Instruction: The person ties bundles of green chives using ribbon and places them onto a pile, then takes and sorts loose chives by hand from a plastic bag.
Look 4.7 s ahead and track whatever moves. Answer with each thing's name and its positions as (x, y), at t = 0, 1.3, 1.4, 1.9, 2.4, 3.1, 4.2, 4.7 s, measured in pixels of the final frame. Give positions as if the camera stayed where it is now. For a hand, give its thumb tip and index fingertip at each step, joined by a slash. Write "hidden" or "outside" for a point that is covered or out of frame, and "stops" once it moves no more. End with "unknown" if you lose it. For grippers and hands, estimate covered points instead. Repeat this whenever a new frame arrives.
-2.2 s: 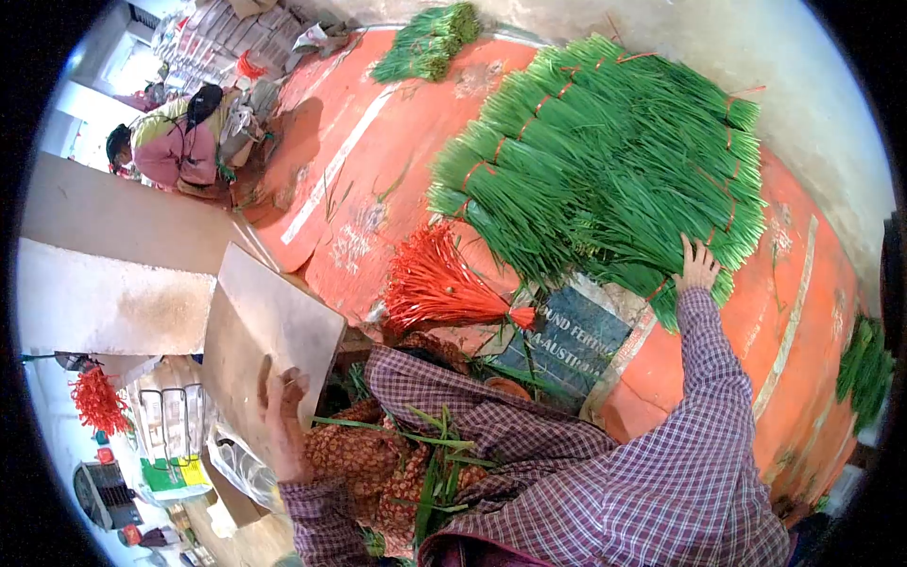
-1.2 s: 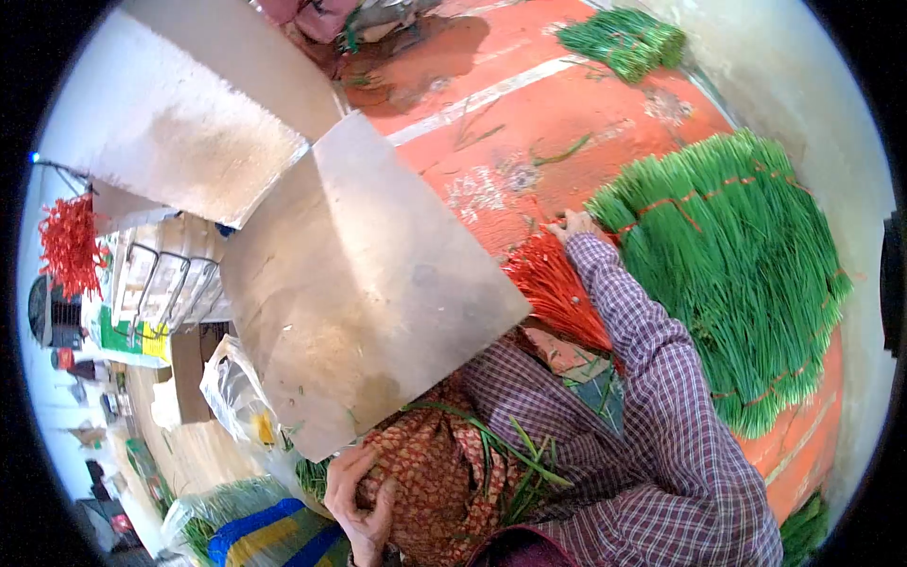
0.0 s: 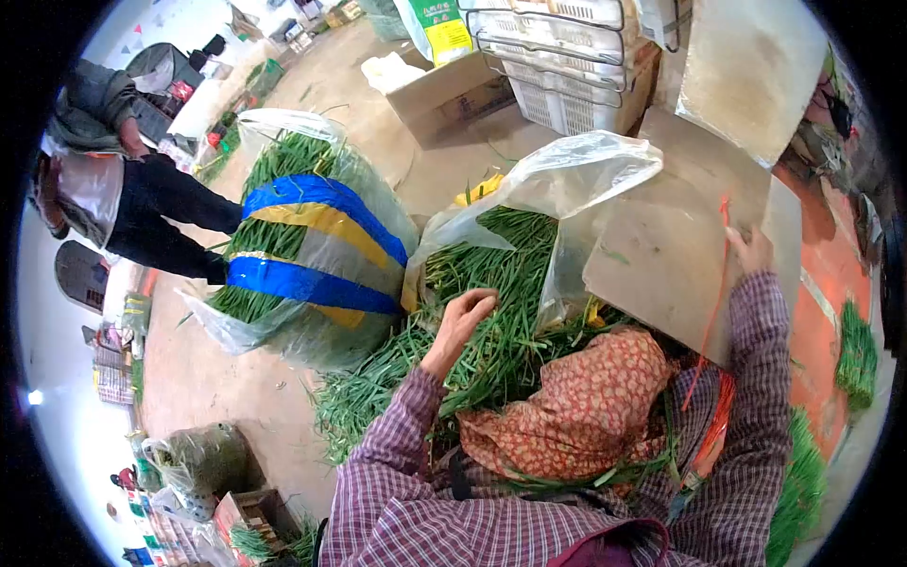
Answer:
clear plastic bag with yellow tape: (546, 198) (574, 160) (581, 161) (589, 167) (579, 167) (574, 164) (558, 146) (569, 150)
bunch of loose green chives: hidden hidden hidden hidden hidden (542, 217) (597, 197) (605, 207)
left hand: (491, 299)/(496, 295) (545, 225)/(517, 197) (545, 232)/(520, 203) (541, 229)/(542, 206) (541, 259)/(545, 226) (530, 232)/(527, 206) (527, 203)/(528, 199) (520, 204)/(517, 196)
right hand: (738, 228)/(748, 219) (616, 125)/(618, 133) (628, 128)/(630, 137) (659, 139)/(660, 144) (639, 144)/(639, 147) (611, 147)/(606, 150) (589, 147)/(587, 147) (601, 160)/(602, 150)

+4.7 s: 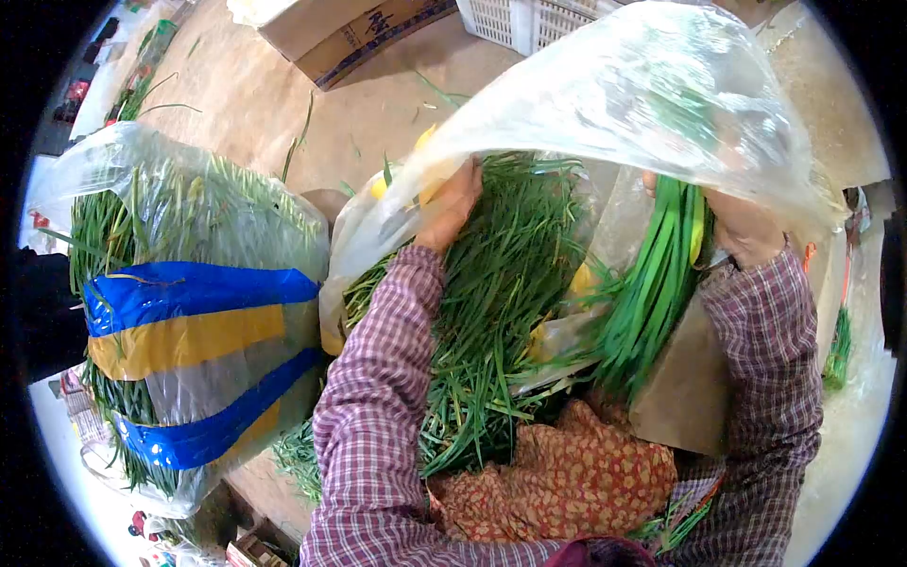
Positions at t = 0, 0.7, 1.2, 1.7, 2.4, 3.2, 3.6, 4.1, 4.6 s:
clear plastic bag with yellow tape: (595, 120) (584, 141) hidden hidden hidden outside hidden hidden hidden
bunch of loose green chives: (663, 262) (648, 274) hidden hidden hidden outside hidden hidden outside
left hand: (469, 172)/(463, 161) (553, 234)/(552, 232) (534, 229)/(529, 222) (537, 261)/(530, 255) (431, 368)/(421, 359) outside unknown

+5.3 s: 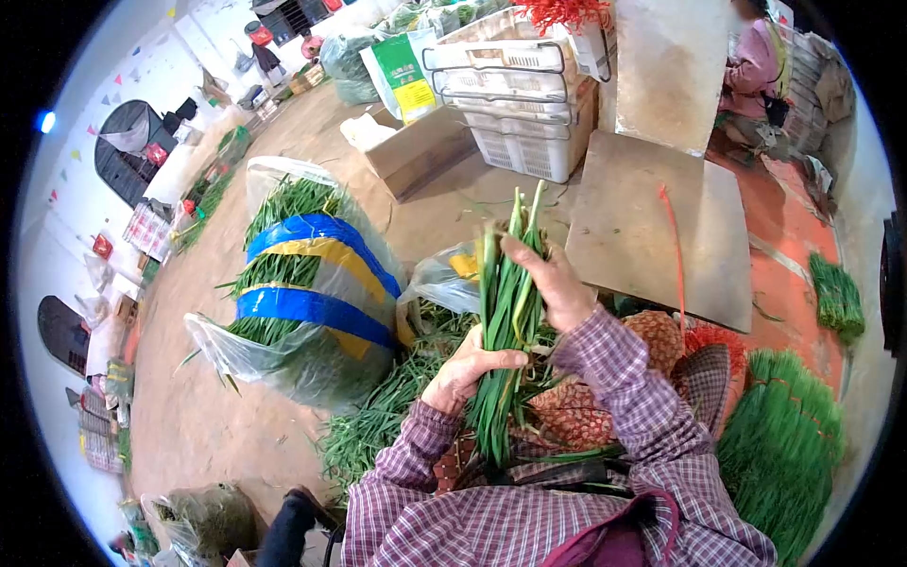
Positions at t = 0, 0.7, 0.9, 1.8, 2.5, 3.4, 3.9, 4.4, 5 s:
bunch of loose green chives: (505, 326) (474, 313) (467, 320) (472, 326) (469, 322) (453, 328) (450, 323) (437, 330) (423, 337)
bunch of aligned green chives: hidden hidden hidden (576, 229) (523, 259) (596, 294) (533, 254) (550, 248) (593, 273)
left hand: (527, 363)/(526, 331) (500, 342)/(493, 317) (489, 349)/(483, 324) (487, 347)/(485, 322) (489, 344)/(488, 326) (451, 336)/(476, 327) (444, 340)/(476, 344) (421, 344)/(458, 333) (418, 356)/(445, 357)
right hand: (505, 246)/(498, 241) (545, 250)/(546, 245) (589, 199)/(592, 193) (642, 138)/(617, 147) (509, 258)/(524, 259) (581, 217)/(576, 217) (511, 251)/(517, 247) (528, 252)/(534, 234) (567, 222)/(559, 228)

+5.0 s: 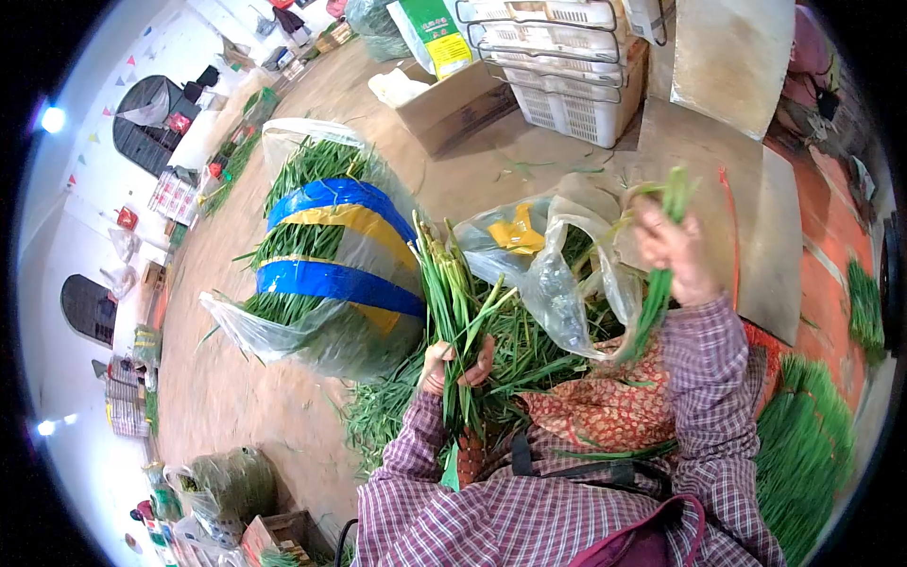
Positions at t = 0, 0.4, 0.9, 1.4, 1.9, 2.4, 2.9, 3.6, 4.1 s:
bunch of loose green chives: (456, 326) (467, 323) (473, 320) (476, 313) (489, 315) (488, 314) (486, 313) (492, 313) (475, 308)
bunch of aligned green chives: (659, 276) (586, 271) (683, 246) (563, 270) (575, 295) (595, 277) (556, 267) (549, 280) (643, 253)
left hand: (449, 348)/(480, 348) (464, 340)/(497, 329) (486, 335)/(493, 316) (492, 325)/(494, 312) (507, 331)/(506, 319) (512, 333)/(515, 307) (502, 323)/(507, 306) (524, 330)/(518, 310) (499, 316)/(499, 303)
right hand: (635, 211)/(624, 216) (552, 273)/(551, 269) (704, 173)/(680, 173) (537, 272)/(542, 259) (528, 258)/(528, 255) (550, 248)/(557, 238) (529, 264)/(537, 251) (507, 267)/(513, 257) (656, 173)/(647, 170)

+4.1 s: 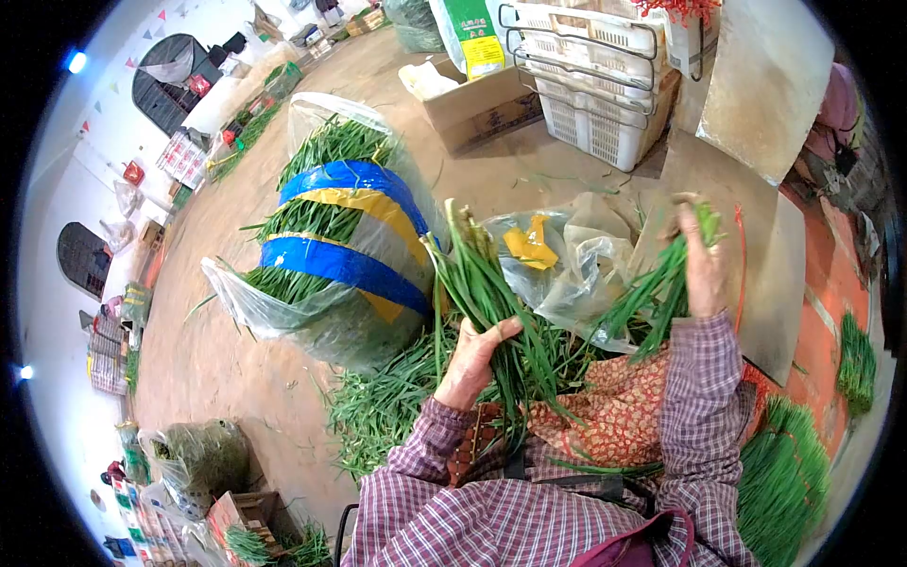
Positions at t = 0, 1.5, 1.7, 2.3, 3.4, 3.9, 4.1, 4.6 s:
bunch of loose green chives: (493, 312) (492, 308) (506, 291) (515, 299) (507, 320) (493, 316) (508, 311) (513, 311)
bunch of aligned green chives: (663, 281) (638, 286) (603, 304) (604, 316) (630, 308) (645, 279) (646, 299) (581, 323)
left hand: (516, 323)/(516, 310) (493, 298)/(508, 282) (528, 291)/(532, 282) (541, 311)/(541, 296) (528, 321)/(524, 328) (517, 315)/(520, 308) (529, 313)/(530, 310) (529, 312)/(533, 303)
right hand: (688, 207)/(677, 201) (676, 207)/(656, 204) (604, 229)/(596, 220) (569, 280)/(573, 248) (643, 221)/(634, 233) (702, 204)/(688, 205) (654, 226)/(646, 228) (548, 284)/(560, 274)

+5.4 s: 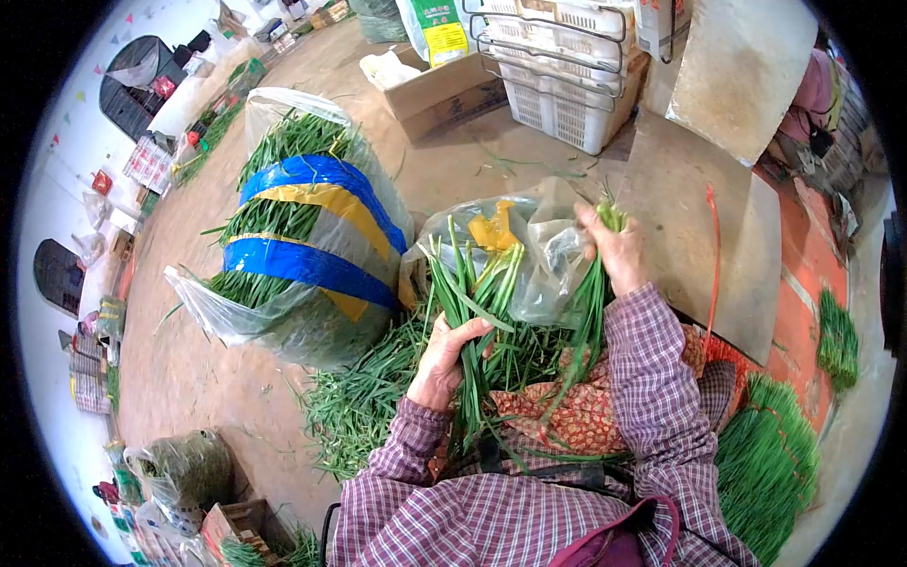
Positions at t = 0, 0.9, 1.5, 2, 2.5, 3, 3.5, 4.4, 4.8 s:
bunch of loose green chives: (471, 315) (463, 301) (470, 294) (445, 291) (468, 267) (465, 275) (489, 292) (482, 292) (460, 296)
bunch of aligned green chives: (592, 295) (560, 317) (538, 315) (611, 281) (548, 310) (551, 326) (592, 302) (544, 320) (587, 297)
left hand: (487, 321)/(485, 314) (476, 292)/(482, 290) (495, 301)/(495, 294) (468, 286)/(472, 288) (508, 275)/(510, 265) (502, 292)/(499, 287) (520, 317)/(515, 308) (495, 312)/(506, 322) (472, 316)/(481, 338)
right hand: (579, 210)/(583, 225) (577, 235)/(570, 228) (507, 260)/(514, 254) (647, 203)/(637, 199) (534, 252)/(535, 236) (526, 292)/(538, 270) (547, 243)/(553, 226) (500, 283)/(517, 265) (548, 242)/(557, 234)

